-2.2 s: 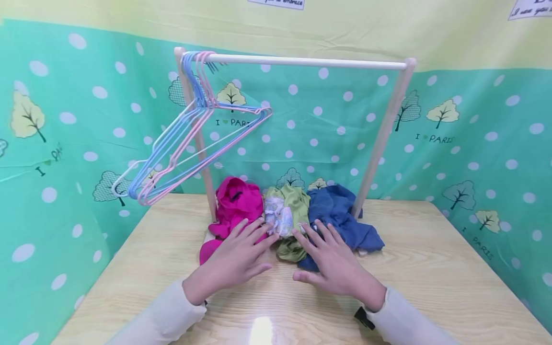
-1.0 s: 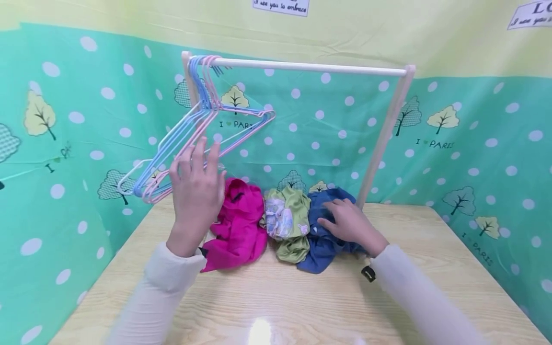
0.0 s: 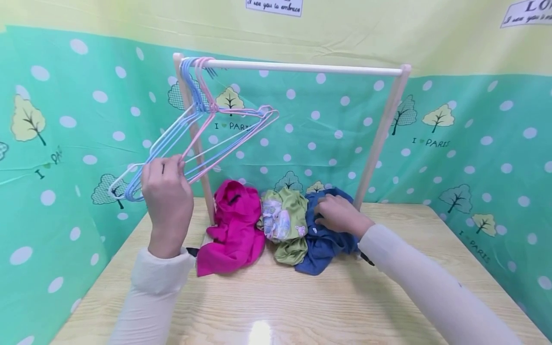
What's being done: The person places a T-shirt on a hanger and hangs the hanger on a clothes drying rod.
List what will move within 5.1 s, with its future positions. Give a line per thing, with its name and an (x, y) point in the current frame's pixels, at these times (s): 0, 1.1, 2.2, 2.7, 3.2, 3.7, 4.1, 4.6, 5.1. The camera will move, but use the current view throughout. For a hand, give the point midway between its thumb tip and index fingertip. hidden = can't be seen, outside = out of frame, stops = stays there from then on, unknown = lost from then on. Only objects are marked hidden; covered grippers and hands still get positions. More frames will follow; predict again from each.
pink wire hanger: (217, 136) (243, 141) (259, 163) (270, 166) (273, 168) (276, 166) (265, 162) (280, 169) (275, 163)
dark blue T-shirt: (329, 231) (328, 232) (331, 223) (331, 224) (331, 224) (331, 221) (331, 219) (329, 219) (327, 218)
left hand: (175, 158) (196, 164) (205, 177) (216, 182) (224, 186) (226, 186) (209, 183) (227, 191) (216, 186)
right hand: (313, 221) (312, 214) (332, 163) (332, 160) (335, 155) (333, 147) (332, 145) (328, 145) (319, 151)

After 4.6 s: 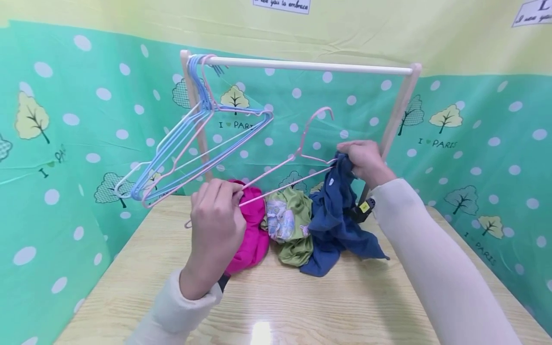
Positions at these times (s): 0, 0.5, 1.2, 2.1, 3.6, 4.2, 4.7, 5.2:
pink wire hanger: (289, 170) (283, 163) (285, 163) (279, 161) (287, 168) (291, 170) (296, 167) (298, 168)
left hand: (234, 192) (223, 186) (224, 185) (223, 183) (235, 189) (243, 191) (273, 195) (298, 212)
right hand: (335, 145) (326, 151) (323, 159) (322, 155) (311, 162) (296, 155) (302, 152) (304, 153)

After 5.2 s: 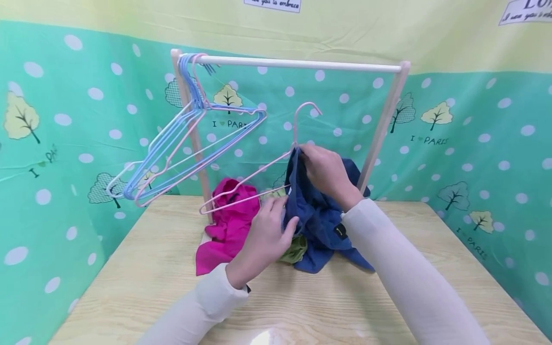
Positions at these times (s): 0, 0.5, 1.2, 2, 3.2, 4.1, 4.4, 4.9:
pink wire hanger: (291, 166) (285, 168) (292, 163) (302, 157) (320, 150) (319, 155) (324, 146) (331, 136)
dark blue T-shirt: (325, 213) (324, 215) (327, 212) (329, 210) (305, 202) (301, 205) (296, 194) (293, 183)
left hand: (291, 209) (303, 205) (310, 209) (302, 227) (252, 188) (258, 183) (234, 161) (238, 180)
right hand: (296, 151) (291, 157) (300, 153) (309, 145) (334, 140) (324, 147) (332, 138) (337, 126)

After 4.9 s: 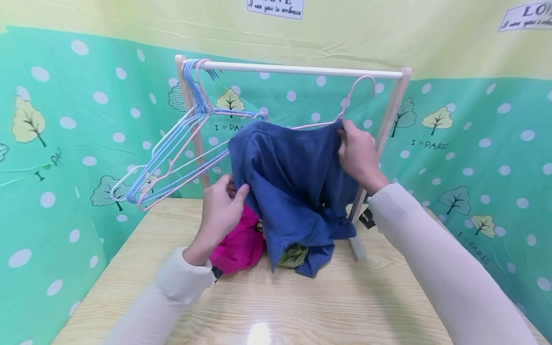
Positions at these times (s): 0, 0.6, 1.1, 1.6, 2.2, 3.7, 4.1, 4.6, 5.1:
pink wire hanger: (332, 140) (331, 154) (326, 154) (326, 154) (322, 161) (295, 165) (280, 159) (272, 157) (283, 154)
dark blue T-shirt: (294, 187) (278, 204) (284, 204) (286, 204) (281, 211) (278, 215) (275, 208) stops
left hand: (240, 183) (203, 167) (223, 175) (221, 179) (219, 188) (243, 167) (226, 163) (216, 164) (230, 163)
right hand: (338, 130) (340, 146) (333, 147) (332, 146) (328, 154) (300, 153) (317, 158) (330, 155) (308, 152)

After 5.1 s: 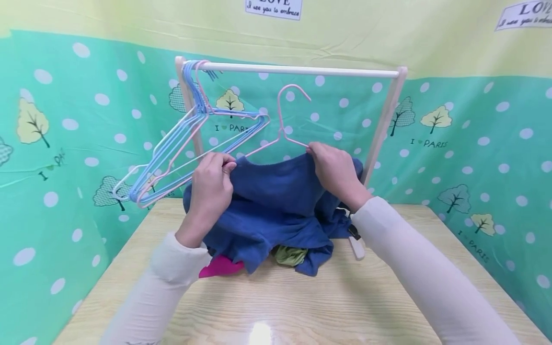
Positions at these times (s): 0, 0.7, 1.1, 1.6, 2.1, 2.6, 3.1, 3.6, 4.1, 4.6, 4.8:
pink wire hanger: (282, 153) (294, 142) (295, 139) (300, 134) (288, 148) (286, 154) (280, 154) (274, 156) (276, 160) (275, 164) (278, 168)
dark blue T-shirt: (273, 206) (276, 198) (275, 197) (265, 195) (277, 202) (273, 205) (273, 207) (271, 206) (272, 210) (273, 212) (276, 216)
left hand: (229, 163) (213, 171) (203, 184) (186, 178) (221, 167) (213, 171) (234, 164) (223, 161) (226, 167) (231, 173) (235, 177)
right hand: (306, 151) (317, 141) (319, 140) (321, 138) (312, 145) (313, 151) (306, 153) (309, 161) (319, 167) (313, 161) (305, 165)

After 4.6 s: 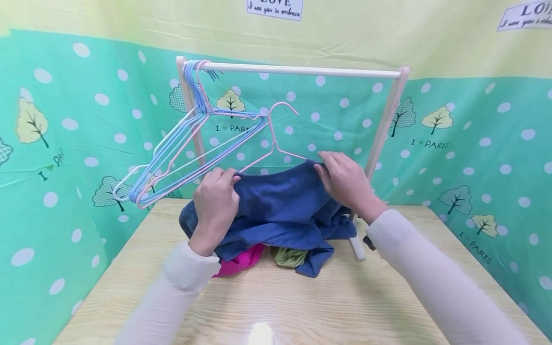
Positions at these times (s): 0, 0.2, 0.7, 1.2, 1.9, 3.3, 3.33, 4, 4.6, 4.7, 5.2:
pink wire hanger: (275, 164) (279, 168) (284, 172) (286, 177) (288, 170) (334, 128) (336, 128) (368, 127) (382, 132) (382, 134) (383, 142)
dark blue T-shirt: (273, 213) (276, 216) (277, 217) (275, 219) (275, 215) (293, 215) (294, 215) (343, 210) (361, 212) (362, 212) (377, 226)
left hand: (232, 173) (236, 177) (242, 177) (245, 184) (242, 184) (165, 169) (165, 169) (163, 171) stops
right hand: (314, 161) (306, 166) (280, 170) (273, 164) (275, 154) (328, 102) (330, 102) (366, 104) (384, 118) (385, 119) (386, 128)

